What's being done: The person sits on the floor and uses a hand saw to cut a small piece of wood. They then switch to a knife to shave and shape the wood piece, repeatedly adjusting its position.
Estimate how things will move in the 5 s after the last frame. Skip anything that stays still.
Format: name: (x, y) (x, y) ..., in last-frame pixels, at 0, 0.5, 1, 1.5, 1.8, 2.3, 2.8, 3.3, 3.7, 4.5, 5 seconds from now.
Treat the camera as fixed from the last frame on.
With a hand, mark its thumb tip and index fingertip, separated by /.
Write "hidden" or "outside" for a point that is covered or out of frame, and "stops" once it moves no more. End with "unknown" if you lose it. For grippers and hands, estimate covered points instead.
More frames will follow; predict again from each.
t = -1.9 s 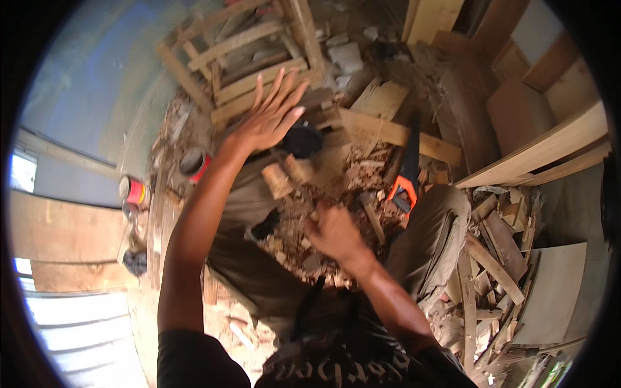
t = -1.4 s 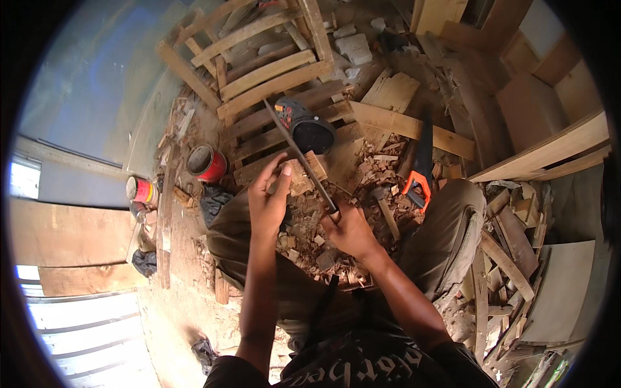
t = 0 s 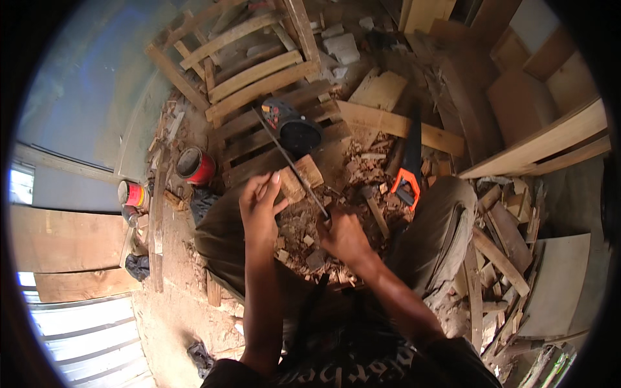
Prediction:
machete with wooden handle: (293, 167) (286, 170) (291, 166) (285, 169) (334, 129) (299, 162) (375, 110) (333, 121) (295, 143) (296, 171) (343, 129)
right hand: (319, 216)/(328, 213) (315, 226)/(320, 221) (316, 216)/(326, 216) (308, 222)/(317, 221) (316, 214)/(327, 207) (316, 216)/(326, 212) (324, 194)/(327, 201) (314, 199)/(322, 216) (306, 214)/(314, 208) (320, 224)/(326, 219) (307, 212)/(321, 216)

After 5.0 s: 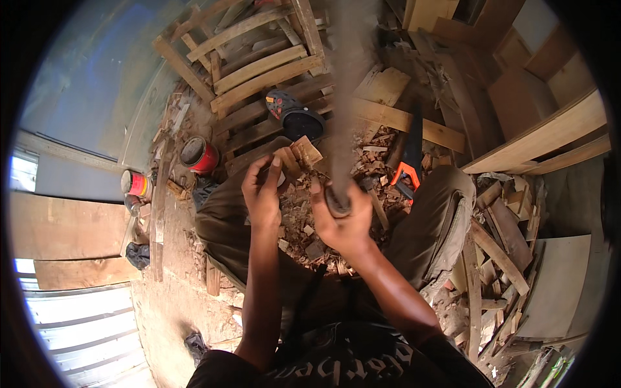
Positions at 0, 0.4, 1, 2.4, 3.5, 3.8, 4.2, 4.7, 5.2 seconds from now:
machete with wooden handle: (343, 112) (296, 152) (299, 153) (398, 92) (483, 70) (426, 133) (428, 169) (425, 163) (425, 163)
short notched wooden beam: (295, 161) (290, 166) (290, 165) (310, 175) (302, 131) (330, 111) (327, 162) (309, 121) (310, 119)
hand saw with orange handle: (412, 152) (412, 152) (412, 152) (412, 152) (412, 152) (412, 152) (412, 152) (391, 110) (373, 83)
left hand: (275, 160)/(274, 158) (278, 163)/(271, 157) (274, 163)/(271, 157) (271, 148)/(277, 131) (364, 104)/(328, 55) (366, 108)/(351, 84) (360, 153)/(357, 145) (354, 118)/(349, 108) (338, 101)/(333, 107)
right hand: (307, 192)/(321, 197) (306, 209)/(316, 220) (303, 211)/(309, 221) (377, 152)/(376, 169) (476, 124)/(479, 147) (428, 160)/(431, 171) (415, 204)/(432, 193) (397, 198)/(407, 181) (396, 155)/(395, 162)

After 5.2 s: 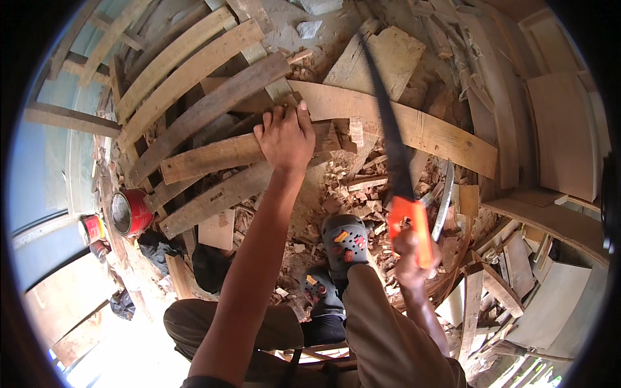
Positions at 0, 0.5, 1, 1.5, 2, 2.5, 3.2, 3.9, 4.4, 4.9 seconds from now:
hand saw with orange handle: (398, 165) (348, 166) (345, 147) (354, 169) (367, 187) (345, 163) (368, 195) (353, 141) (367, 176) (371, 182)
right hand: (406, 234)/(402, 232) (370, 222)/(372, 228) (371, 224)/(370, 227) (385, 244)/(382, 239) (392, 258)/(384, 255) (382, 233)/(379, 238) (390, 251)/(387, 237) (367, 203)/(373, 214) (389, 242)/(385, 233) (395, 255)/(396, 233)

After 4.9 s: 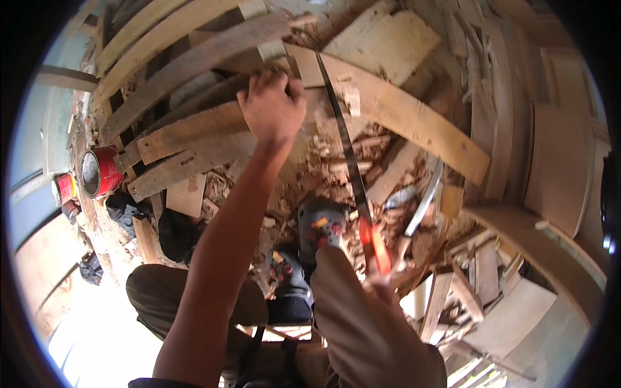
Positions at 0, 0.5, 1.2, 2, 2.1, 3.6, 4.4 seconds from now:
short notched wooden beam: (241, 116) (236, 127) (229, 87) (234, 74) (238, 73) (234, 75) (232, 102)
hand saw with orange handle: (353, 175) (465, 142) (387, 141) (348, 129) (351, 129) (345, 152) (345, 162)
left hand: (288, 76)/(282, 79) (279, 82)/(275, 85) (284, 62)/(277, 70) (293, 42)/(285, 48) (295, 42)/(286, 50) (295, 42)/(284, 56) (284, 67)/(277, 71)
right hand: (367, 243)/(371, 220) (443, 191)/(431, 198) (359, 245)/(366, 232) (344, 201)/(345, 204) (345, 201)/(346, 205) (352, 219)/(351, 222) (357, 235)/(355, 224)

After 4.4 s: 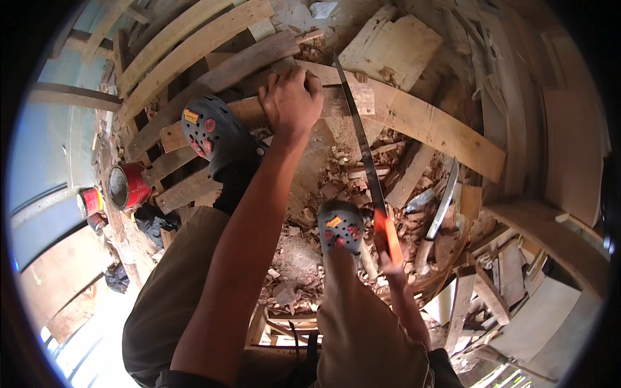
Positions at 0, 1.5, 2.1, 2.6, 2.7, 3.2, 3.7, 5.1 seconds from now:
short notched wooden beam: (260, 112) (264, 106) (259, 99) (261, 100) (263, 101) (261, 95) (261, 98) (278, 92)
hand saw with orange handle: (369, 170) (362, 111) (371, 130) (383, 164) (373, 142) (361, 85) (361, 107) (372, 171)
left hand: (308, 79)/(302, 82) (314, 74)/(307, 79) (308, 64)/(300, 68) (306, 58)/(298, 65) (306, 59)/(298, 67) (305, 64)/(298, 73) (300, 60)/(290, 71) (295, 63)/(284, 75)
right hand: (380, 241)/(378, 230) (384, 186)/(378, 173) (383, 189)/(384, 183) (396, 221)/(396, 208) (387, 196)/(386, 189) (375, 161)/(376, 158) (380, 173)/(380, 173) (389, 226)/(383, 216)

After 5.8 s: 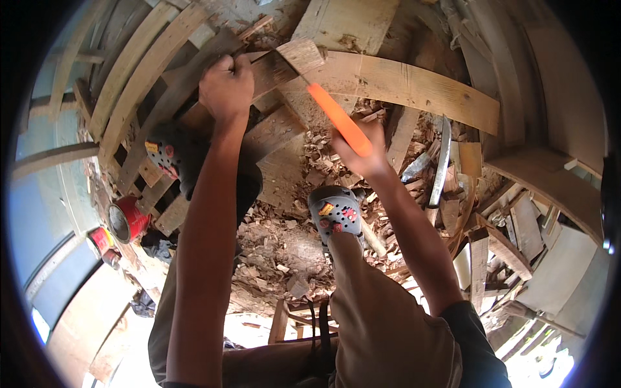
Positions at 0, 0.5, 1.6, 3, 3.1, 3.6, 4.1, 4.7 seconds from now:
short notched wooden beam: (225, 99) (213, 108) (222, 109) (232, 106) (231, 103) (235, 101) (228, 101) (227, 104)
hand saw with orange handle: (306, 81) (337, 115) (336, 115) (348, 160) (349, 154) (336, 100) (343, 108) (367, 156)
left hand: (240, 60)/(235, 75) (235, 59)/(230, 74) (260, 65)/(256, 73) (275, 67)/(267, 78) (274, 65)/(266, 76) (274, 59)/(267, 68) (268, 55)/(260, 63) (269, 58)/(261, 67)
right hand: (341, 142)/(342, 144) (370, 171)/(371, 163) (360, 188)/(360, 188) (363, 229)/(360, 216) (364, 221)/(362, 211) (353, 178)/(356, 181) (361, 191)/(360, 179) (381, 202)/(375, 185)

